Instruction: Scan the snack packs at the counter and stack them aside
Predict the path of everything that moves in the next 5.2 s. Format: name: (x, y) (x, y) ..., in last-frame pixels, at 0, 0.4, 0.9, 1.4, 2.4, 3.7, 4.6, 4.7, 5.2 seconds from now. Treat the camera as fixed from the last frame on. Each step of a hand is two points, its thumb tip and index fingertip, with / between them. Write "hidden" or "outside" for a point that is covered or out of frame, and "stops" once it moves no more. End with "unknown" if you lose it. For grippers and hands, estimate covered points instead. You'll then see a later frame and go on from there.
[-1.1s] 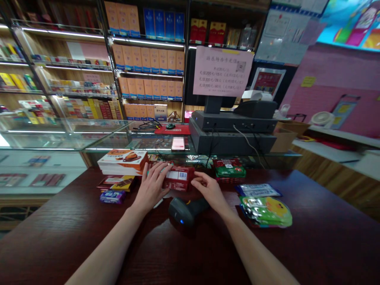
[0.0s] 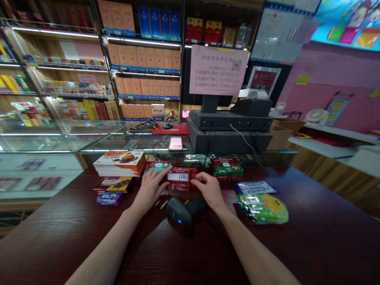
teal and maroon snack pack: (179, 179) (179, 177) (177, 179) (173, 177) (176, 169) (161, 167) (158, 166) stops
left hand: (167, 183)/(169, 166) (165, 179)/(161, 171) (160, 179)/(160, 179) (155, 179)/(159, 176) (167, 184)/(162, 163) (151, 178)/(154, 170) stops
right hand: (192, 179)/(194, 182) (193, 177)/(195, 181) (194, 180)/(192, 180) (192, 190)/(187, 178) (188, 182)/(190, 170) (168, 176)/(170, 168) (166, 174)/(168, 167) stops

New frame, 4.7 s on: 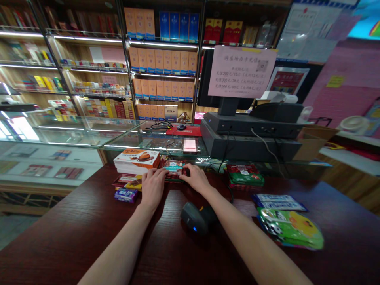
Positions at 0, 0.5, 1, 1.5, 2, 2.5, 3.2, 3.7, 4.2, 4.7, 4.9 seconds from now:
green and maroon snack pack: (245, 175) (245, 175) (245, 175) (245, 175) (245, 175) (245, 175) (245, 174) (246, 174) (246, 176) (243, 177) (239, 179)
left hand: (166, 176)/(170, 172) (165, 176)/(169, 172) (165, 176)/(169, 171) (168, 178)/(173, 173) (179, 180)/(184, 177) (201, 178)/(206, 177) unknown
right hand: (180, 176)/(183, 169) (180, 176)/(182, 170) (185, 178)/(185, 169) (199, 181)/(197, 171) (221, 179)/(217, 170) (243, 180)/(239, 171) (257, 179)/(256, 171) (256, 181)/(254, 172) (256, 186)/(254, 173) (252, 190)/(249, 176) (249, 192)/(245, 177)

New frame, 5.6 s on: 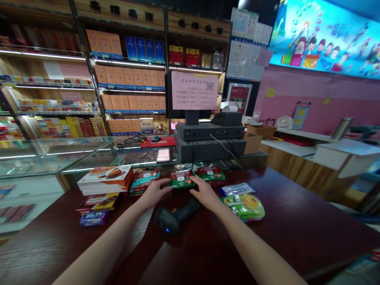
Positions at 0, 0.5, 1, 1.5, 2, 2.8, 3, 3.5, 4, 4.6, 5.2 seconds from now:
green and maroon snack pack: (182, 180) (173, 179) (170, 179) (169, 179) (166, 184) (166, 183) (167, 185) (170, 186) (169, 187) (164, 186) (151, 181)
left hand: (172, 188)/(172, 182) (161, 193)/(163, 182) (159, 194)/(160, 182) (160, 196)/(161, 184) (154, 193)/(157, 189) (155, 188)/(153, 174) (156, 189)/(161, 177) (163, 195)/(163, 174) (163, 197)/(162, 174) (158, 196)/(157, 176) (147, 191)/(144, 172)
right hand: (192, 191)/(188, 177) (186, 190)/(181, 175) (186, 190)/(179, 176) (188, 187)/(181, 176) (182, 188)/(178, 183) (179, 185)/(179, 185) (180, 184)/(180, 185) (182, 182)/(183, 183) (180, 181)/(182, 183) (180, 183)/(180, 175) (182, 195)/(178, 184)

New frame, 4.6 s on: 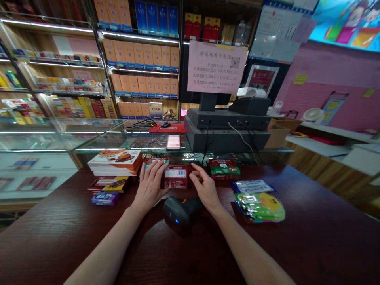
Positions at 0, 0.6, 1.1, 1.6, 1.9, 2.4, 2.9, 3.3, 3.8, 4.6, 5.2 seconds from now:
black handheld barcode scanner: (182, 210) (182, 210) (182, 210) (183, 207) (183, 196) (184, 188) (184, 188) (183, 195) (182, 206) stops
green and maroon snack pack: (175, 177) (162, 170) (161, 171) (161, 171) (161, 171) (160, 170) (160, 169) (160, 169) (160, 169) (167, 174) (176, 180)
left hand: (167, 184)/(167, 164) (156, 178)/(153, 159) (156, 179)/(151, 160) (156, 179)/(152, 160) (155, 179)/(152, 160) (153, 180)/(152, 160) (153, 179)/(151, 160) (154, 178)/(151, 160) (154, 178)/(151, 160) (160, 182)/(159, 163) (168, 187)/(169, 168)
right hand: (192, 174)/(192, 165) (193, 186)/(189, 174) (196, 215)/(188, 192) (192, 216)/(181, 199) (189, 207)/(183, 188) (189, 198)/(186, 180) (189, 198)/(187, 183) (189, 205)/(184, 186) (191, 218)/(181, 195) (191, 188)/(188, 181) (189, 183)/(189, 174)

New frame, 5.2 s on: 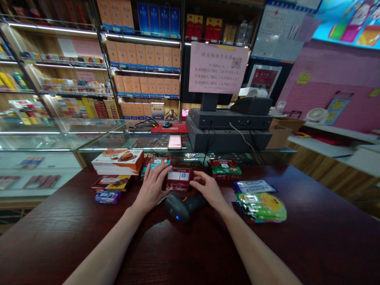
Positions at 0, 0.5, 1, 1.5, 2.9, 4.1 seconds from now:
green and maroon snack pack: (178, 179) (180, 179) (181, 178) (181, 177) (178, 176) (163, 165)
left hand: (169, 186)/(171, 167) (170, 186)/(172, 166) (171, 187)/(169, 164) (166, 178)/(165, 162) (158, 176)/(161, 176) (147, 169)/(151, 161)
right hand: (191, 182)/(191, 173) (191, 182)/(192, 179) (192, 181)/(195, 180) (194, 178)/(195, 178) (197, 179)/(191, 175) (178, 178)/(176, 161)

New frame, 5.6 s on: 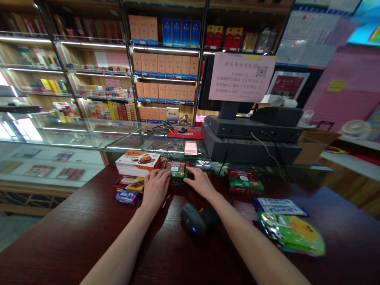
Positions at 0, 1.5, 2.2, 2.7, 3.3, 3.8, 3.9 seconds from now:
left hand: (169, 179)/(173, 173) (167, 179)/(173, 171) (174, 183)/(181, 177) (179, 187)/(189, 183) (194, 183)/(202, 180) (215, 184)/(223, 178) (219, 185)/(226, 176)
right hand: (185, 179)/(184, 168) (186, 178)/(186, 168) (201, 182)/(200, 172) (217, 185)/(214, 175) (239, 187)/(235, 176) (253, 188)/(249, 177) (254, 188)/(251, 177)

